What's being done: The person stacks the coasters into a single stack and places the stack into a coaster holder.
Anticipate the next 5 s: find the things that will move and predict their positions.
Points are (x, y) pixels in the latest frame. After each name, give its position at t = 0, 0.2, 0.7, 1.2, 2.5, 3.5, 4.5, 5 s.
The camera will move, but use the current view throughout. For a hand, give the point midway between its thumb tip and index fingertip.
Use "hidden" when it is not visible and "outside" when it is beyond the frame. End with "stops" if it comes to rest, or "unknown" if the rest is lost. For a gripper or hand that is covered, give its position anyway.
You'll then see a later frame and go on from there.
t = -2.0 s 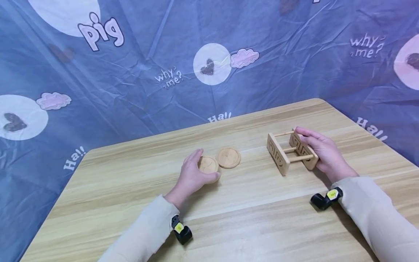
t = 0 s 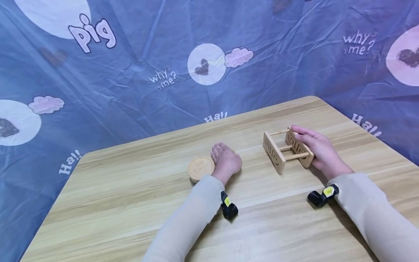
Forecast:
round wooden coaster: (226, 156) (229, 156) (234, 157) (236, 158) (228, 154) (212, 159) (202, 164) (202, 164)
left hand: (233, 148) (236, 149) (245, 153) (248, 155) (240, 150) (224, 156) (212, 160) (213, 161)

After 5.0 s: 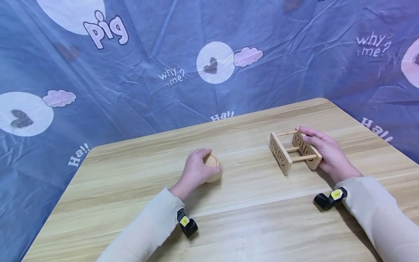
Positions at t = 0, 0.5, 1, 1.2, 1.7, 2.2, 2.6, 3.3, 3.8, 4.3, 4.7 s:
stack of round wooden coasters: (210, 170) (210, 170) (210, 170) (210, 170) (202, 168) (199, 167) (200, 167) (205, 165) stops
left hand: (219, 160) (204, 156) (202, 167) (204, 167) (205, 167) stops
right hand: (307, 133) (314, 118) (261, 116) (242, 128) (210, 155) (204, 164) (205, 165) (210, 166) (211, 167) stops

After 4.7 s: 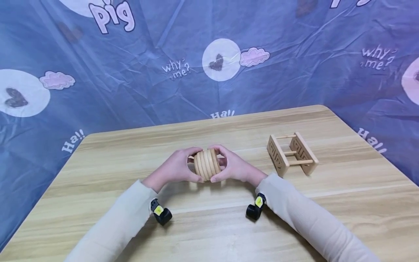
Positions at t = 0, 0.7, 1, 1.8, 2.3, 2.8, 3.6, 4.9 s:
stack of round wooden coasters: (207, 164) (210, 164) (210, 163) (217, 156) (241, 151) (271, 147) (299, 143) (298, 145)
left hand: (207, 166) (209, 161) (210, 164) (222, 159) (247, 156) (277, 152) (306, 144) (304, 148)
right hand: (213, 165) (216, 164) (216, 165) (224, 159) (248, 152) (277, 147) (306, 142) (305, 146)

